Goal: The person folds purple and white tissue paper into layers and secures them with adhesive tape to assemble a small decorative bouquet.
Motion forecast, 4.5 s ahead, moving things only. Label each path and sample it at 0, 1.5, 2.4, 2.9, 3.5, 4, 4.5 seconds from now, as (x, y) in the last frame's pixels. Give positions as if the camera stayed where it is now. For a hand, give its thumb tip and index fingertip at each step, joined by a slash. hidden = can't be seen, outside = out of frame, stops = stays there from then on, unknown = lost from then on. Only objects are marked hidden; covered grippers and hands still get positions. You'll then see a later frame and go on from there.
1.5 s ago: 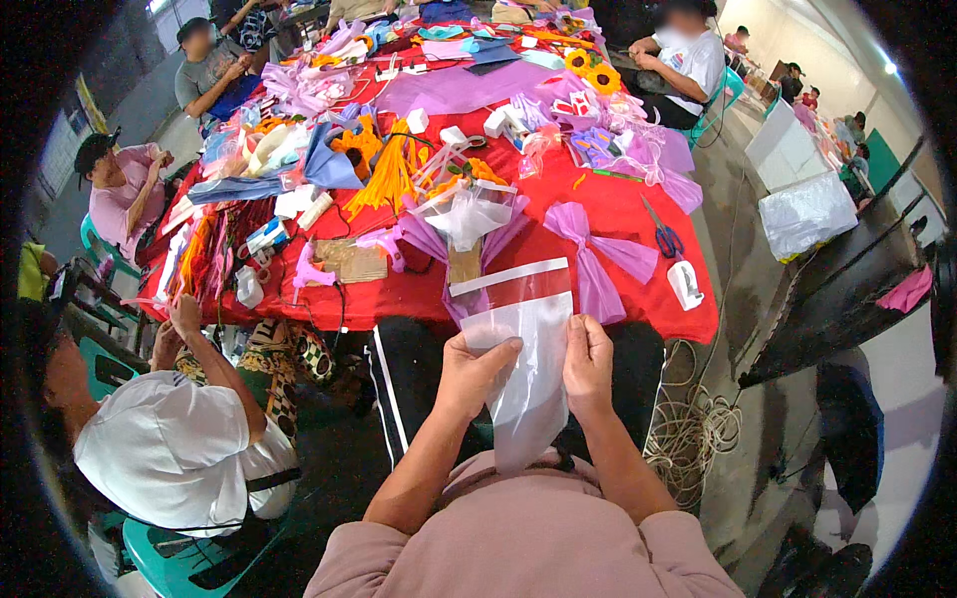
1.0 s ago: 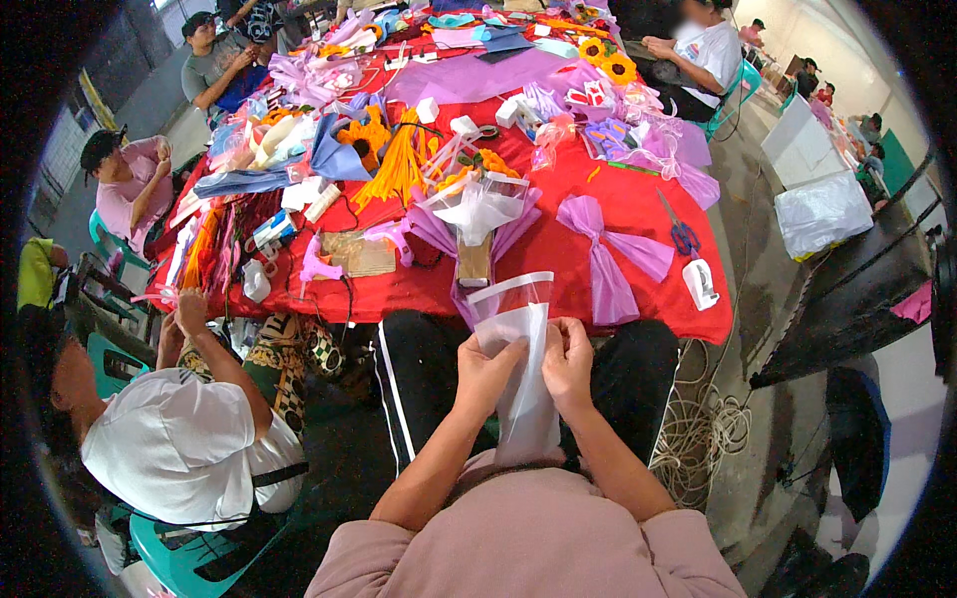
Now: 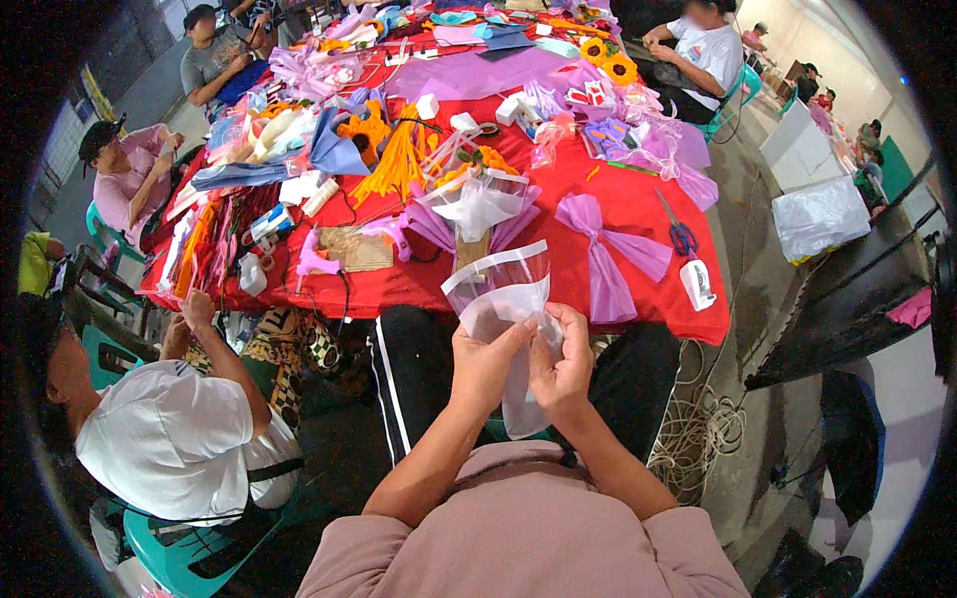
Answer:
translucent white wrapping sheet: (511, 326) (500, 317) (502, 333) (498, 337) (500, 332) (491, 346) (494, 361)
left hand: (530, 323)/(522, 308) (483, 313)/(484, 302) (490, 318)/(494, 307) (489, 316)/(493, 312) (489, 315)/(493, 310) (473, 313)/(470, 301) (473, 305)/(468, 300)
right hand: (536, 334)/(551, 306) (554, 302)/(542, 316) (539, 317)/(537, 317) (523, 330)/(523, 331) (526, 326)/(534, 318) (517, 343)/(529, 323) (517, 352)/(525, 332)

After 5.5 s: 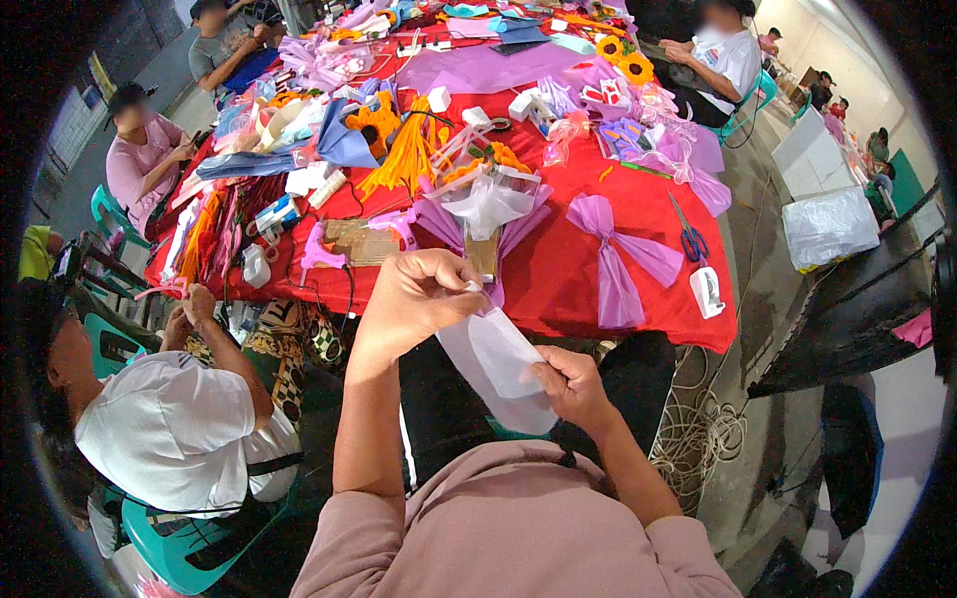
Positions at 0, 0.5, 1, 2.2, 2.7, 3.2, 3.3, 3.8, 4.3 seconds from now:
translucent white wrapping sheet: (495, 359) (490, 348) (491, 375) (470, 283) (476, 276) (479, 275) (478, 275) (477, 273) (526, 304)
left hand: (480, 306)/(456, 304) (472, 286)/(462, 254) (511, 309)/(512, 283) (456, 258)/(433, 243) (463, 256)/(448, 244) (473, 264)/(455, 240) (469, 263)/(450, 239) (450, 252)/(450, 246) (505, 260)/(502, 241)
right hand: (533, 366)/(524, 353) (557, 372)/(549, 374) (525, 356)/(528, 329) (496, 259)/(497, 259) (494, 258)/(503, 260) (495, 254)/(504, 261) (493, 255)/(500, 262) (511, 266)/(519, 265) (570, 300)/(581, 303)

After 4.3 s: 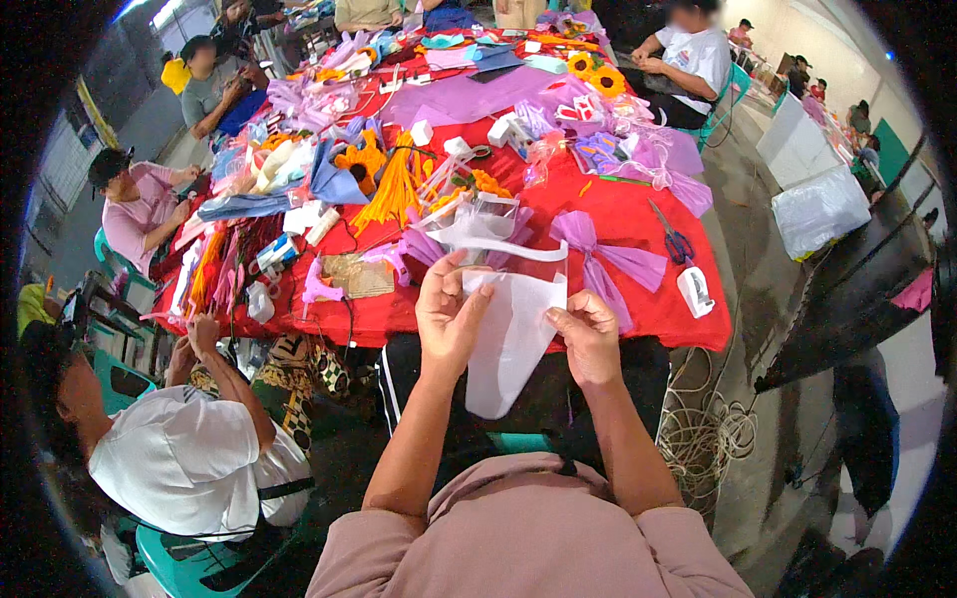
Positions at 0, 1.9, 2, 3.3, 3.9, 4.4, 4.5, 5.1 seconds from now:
translucent white wrapping sheet: (508, 318) (586, 217) (581, 228) (574, 285) (579, 284) stops
purple tissue paper bow: (591, 251) (656, 214) (635, 202) stops
left hand: (484, 279)/(480, 262) (556, 258)/(560, 243) (556, 276)/(560, 262) (571, 355)/(558, 311) (576, 360)/(563, 314) (578, 361)/(565, 311) (578, 362)/(566, 311) (577, 363)/(574, 315)
right hand: (551, 312)/(562, 314) (661, 197)/(673, 178) (662, 202)/(670, 182) (602, 306)/(611, 303) (613, 305)/(623, 305) (626, 304)/(635, 305) (626, 305)/(636, 304) (648, 304)/(654, 304)

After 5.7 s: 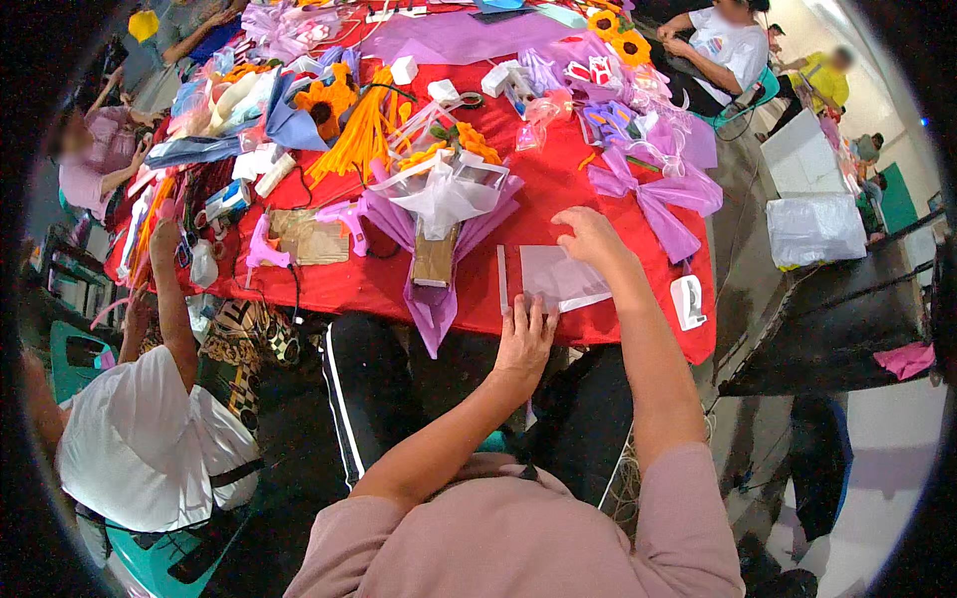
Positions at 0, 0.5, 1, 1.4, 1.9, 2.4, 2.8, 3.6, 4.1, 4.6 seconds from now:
translucent white wrapping sheet: (564, 277) (562, 274) (561, 286) (563, 289) (563, 289) (561, 287) (567, 292) (551, 319) (508, 316) (446, 324)
left hand: (541, 342)/(553, 305) (538, 341)/(552, 304) (538, 340)/(551, 305) (533, 338)/(549, 305) (531, 335)/(553, 304) (526, 336)/(552, 305) (525, 337)/(549, 311) (517, 334)/(541, 305) (462, 305)/(457, 288) (439, 317)/(444, 316)
right hand: (565, 238)/(561, 225) (562, 258)/(556, 243) (567, 281)/(565, 277) (557, 299)/(551, 286) (566, 297)/(555, 281) (577, 290)/(565, 269) (563, 321)/(561, 296) (551, 327)/(550, 319) (511, 309)/(500, 308) (465, 308)/(460, 316)

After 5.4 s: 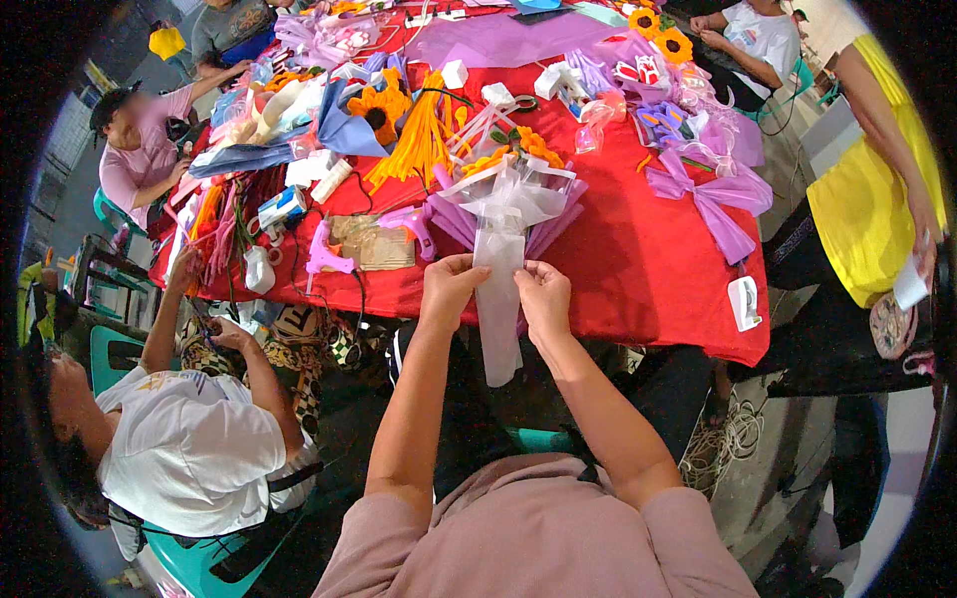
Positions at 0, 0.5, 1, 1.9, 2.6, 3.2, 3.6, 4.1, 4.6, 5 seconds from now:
left hand: (488, 269)/(487, 261) (490, 267)/(480, 263) (492, 274)/(484, 266) (496, 256)/(490, 258) (493, 249)/(488, 246) (488, 250)/(480, 250) (483, 250)/(473, 253) (481, 247)/(477, 250) (481, 246)/(475, 242) (482, 246)/(472, 240)
right hand: (516, 271)/(514, 268) (518, 273)/(522, 273) (513, 267)/(514, 269) (516, 263)/(514, 264) (517, 259)/(525, 260) (518, 259)/(526, 262) (519, 257)/(528, 262) (521, 253)/(525, 257) (524, 251)/(527, 253) (525, 249)/(532, 249)

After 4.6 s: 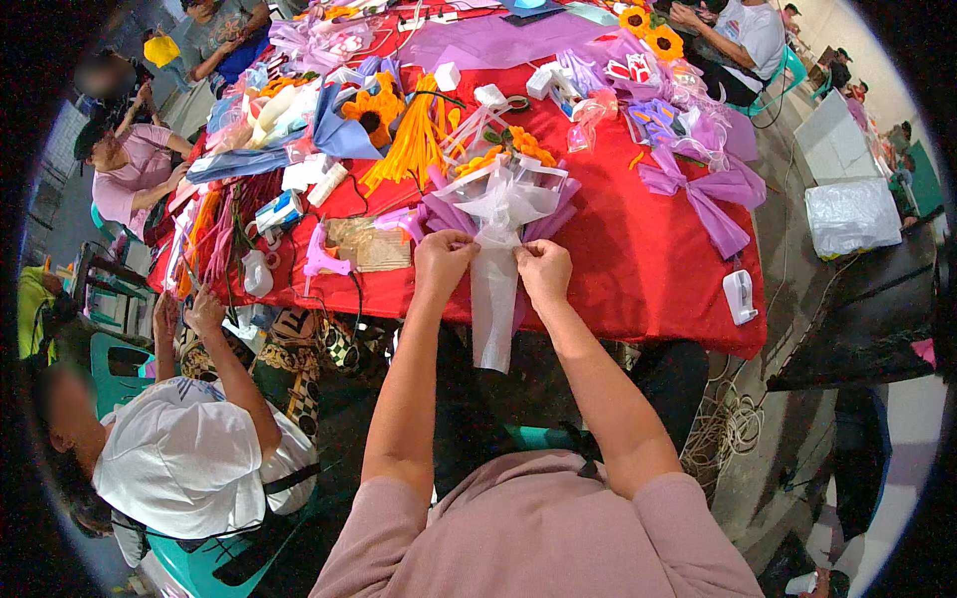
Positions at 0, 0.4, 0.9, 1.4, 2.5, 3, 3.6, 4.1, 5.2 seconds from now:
translucent white wrapping sheet: (495, 278) (493, 276) (493, 276) (490, 275) (603, 344) (623, 305) (646, 283) stops
left hand: (472, 246)/(467, 242) (473, 245)/(463, 240) (481, 250)/(472, 249) (485, 255)/(468, 244) (585, 312)/(587, 310) (607, 276)/(603, 273) (618, 275)/(612, 273) (610, 269)/(595, 276) (604, 232)/(596, 240)
right hand: (515, 249)/(519, 251) (516, 247)/(524, 247) (518, 246)/(524, 245) (512, 248)/(522, 248) (634, 313)/(627, 311) (629, 268)/(625, 272) (628, 258)/(629, 254) (625, 258)/(625, 247) (633, 256)/(630, 243)

